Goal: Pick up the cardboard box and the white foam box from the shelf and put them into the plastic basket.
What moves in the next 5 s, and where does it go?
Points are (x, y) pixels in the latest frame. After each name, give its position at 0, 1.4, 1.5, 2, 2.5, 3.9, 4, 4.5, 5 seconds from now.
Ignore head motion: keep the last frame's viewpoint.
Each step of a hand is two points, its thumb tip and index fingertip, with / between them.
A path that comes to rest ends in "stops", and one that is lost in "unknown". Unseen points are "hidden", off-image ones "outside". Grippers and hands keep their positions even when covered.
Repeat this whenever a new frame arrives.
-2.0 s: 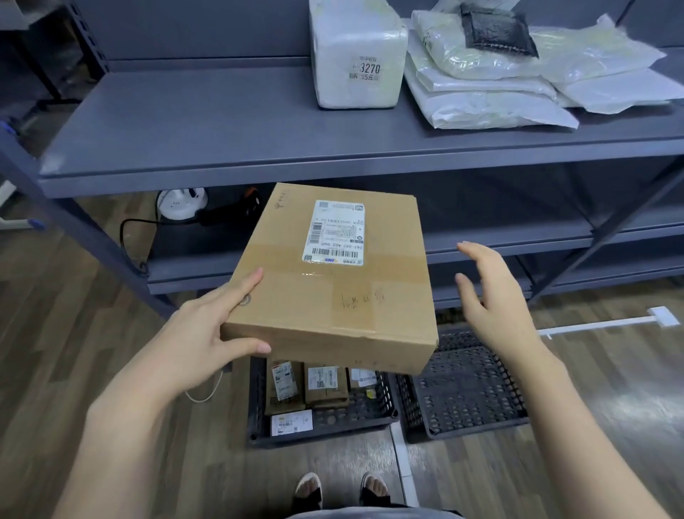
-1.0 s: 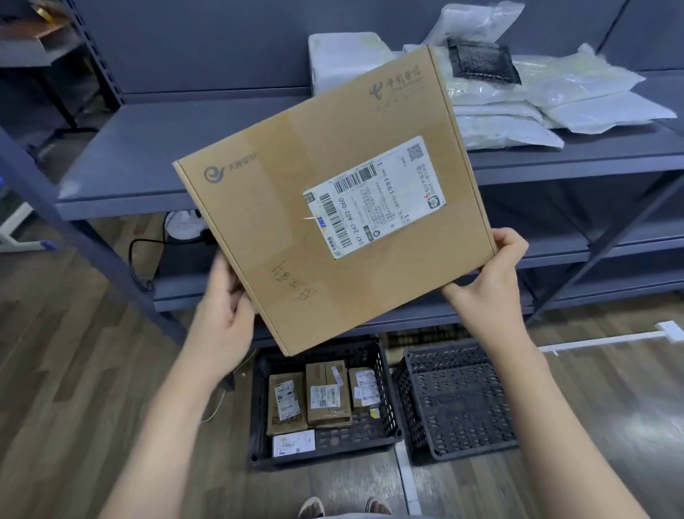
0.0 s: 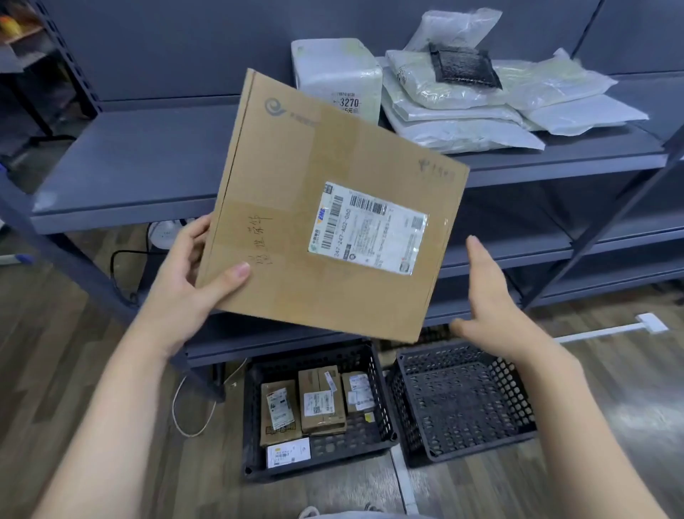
large flat cardboard box: (331, 209) (322, 209) (322, 194) (316, 186) (316, 193) (314, 422) (317, 432) (296, 407) (286, 402)
left hand: (258, 270)/(224, 214) (319, 284)/(229, 237) (337, 318)/(228, 249) (301, 317)/(251, 254) (288, 320)/(242, 251) (297, 506)/(272, 443) (301, 507)/(278, 449) (288, 460)/(267, 421) (271, 452)/(261, 415)
right hand: (449, 317)/(465, 237) (409, 310)/(437, 247) (408, 304)/(437, 244) (392, 296)/(427, 238) (383, 310)/(418, 248) (346, 505)/(365, 447) (347, 507)/(365, 452) (321, 448)/(333, 410) (316, 444)/(321, 415)

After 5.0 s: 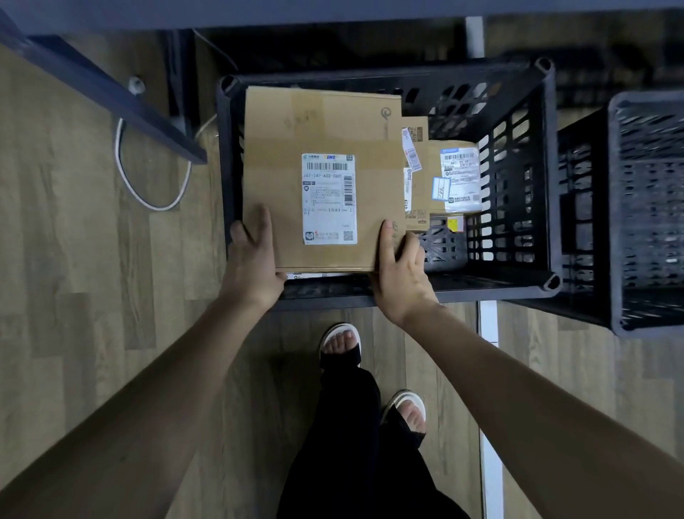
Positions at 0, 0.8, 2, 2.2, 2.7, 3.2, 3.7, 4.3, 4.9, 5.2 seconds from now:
left hand: (285, 272)/(261, 201) (301, 274)/(284, 207) (303, 270)/(306, 219) (306, 283)/(313, 234) (302, 267)/(319, 227) (202, 190)/(218, 25) unknown
right hand: (378, 270)/(395, 219) (361, 247)/(373, 194) (376, 246)/(369, 198) (387, 259)/(374, 214) (393, 261)/(380, 214) (465, 191)/(483, 40) unknown

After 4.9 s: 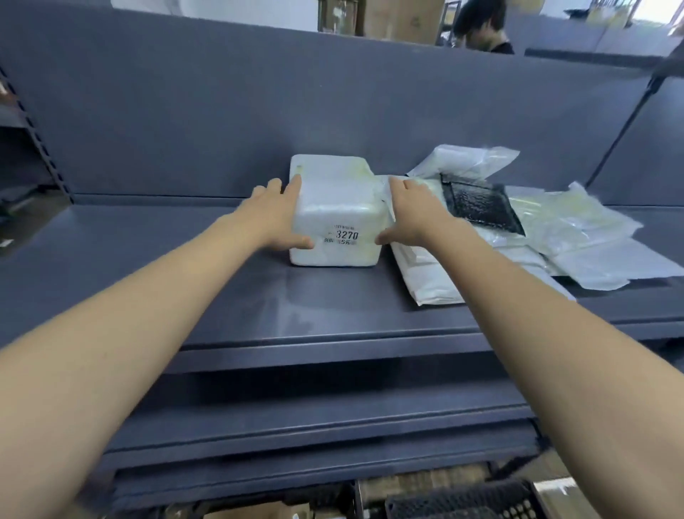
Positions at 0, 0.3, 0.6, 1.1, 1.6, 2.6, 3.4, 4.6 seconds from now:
white foam box: (336, 211) (334, 209) (335, 206) (316, 242) (257, 421) (296, 511) outside outside
left hand: (313, 245)/(299, 174) (324, 243)/(305, 181) (330, 246)/(310, 172) (312, 327)/(271, 230) outside/(118, 483) outside outside outside
right hand: (375, 244)/(392, 182) (365, 245)/(382, 196) (363, 245)/(385, 194) (350, 337)/(367, 228) outside/(340, 383) outside outside outside

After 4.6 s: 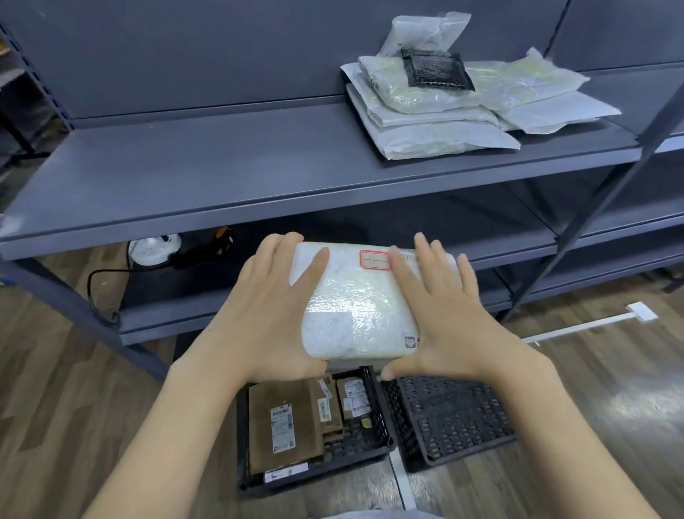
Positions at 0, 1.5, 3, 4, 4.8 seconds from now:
white foam box: (361, 303) (323, 318) (346, 414) (357, 386) (356, 391)
left hand: (329, 364)/(318, 257) (289, 361)/(278, 285) (322, 444)/(337, 393) (331, 388)/(348, 365) (337, 400)/(348, 379)
right hand: (375, 374)/(396, 242) (372, 324)/(365, 276) (369, 449)/(364, 389) (341, 418)/(376, 399) (338, 419)/(368, 409)

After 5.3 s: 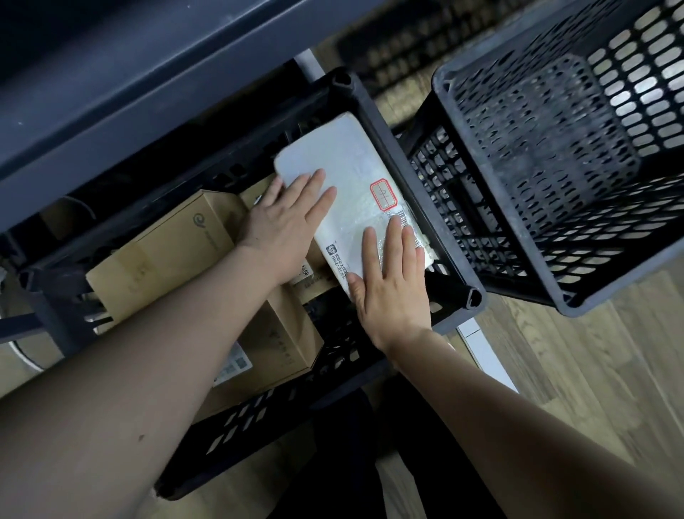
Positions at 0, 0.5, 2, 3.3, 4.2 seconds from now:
white foam box: (353, 200) (360, 222) (352, 215) (346, 216) (342, 214)
left hand: (299, 239)/(328, 174) (331, 258)/(342, 199) (357, 297)/(335, 234) (348, 289)/(338, 229) (360, 311)/(331, 227)
right hand: (354, 266)/(378, 230) (398, 301)/(405, 249) (412, 296)/(389, 242) (422, 282)/(388, 223) (411, 278)/(370, 217)

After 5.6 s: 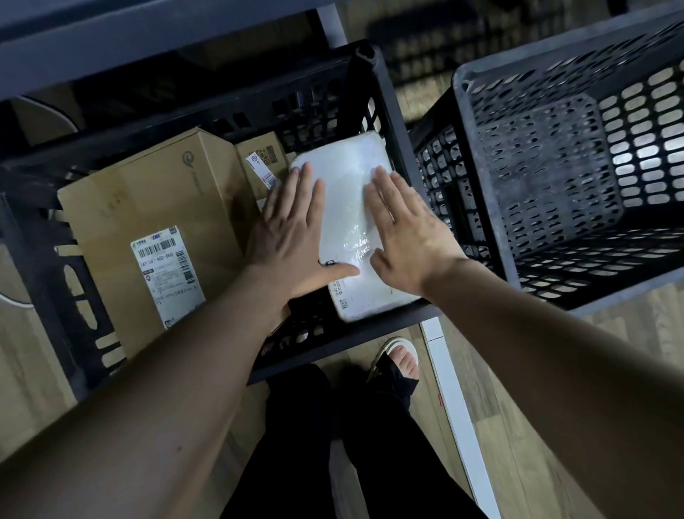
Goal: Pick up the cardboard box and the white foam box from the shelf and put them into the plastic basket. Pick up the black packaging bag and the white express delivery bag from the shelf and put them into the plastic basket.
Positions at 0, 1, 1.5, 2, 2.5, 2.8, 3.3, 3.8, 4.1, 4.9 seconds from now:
white foam box: (351, 225) (379, 218) stops
left hand: (358, 268)/(317, 170) (320, 255)/(328, 189) unknown
right hand: (366, 244)/(373, 172) (446, 271)/(410, 189) unknown

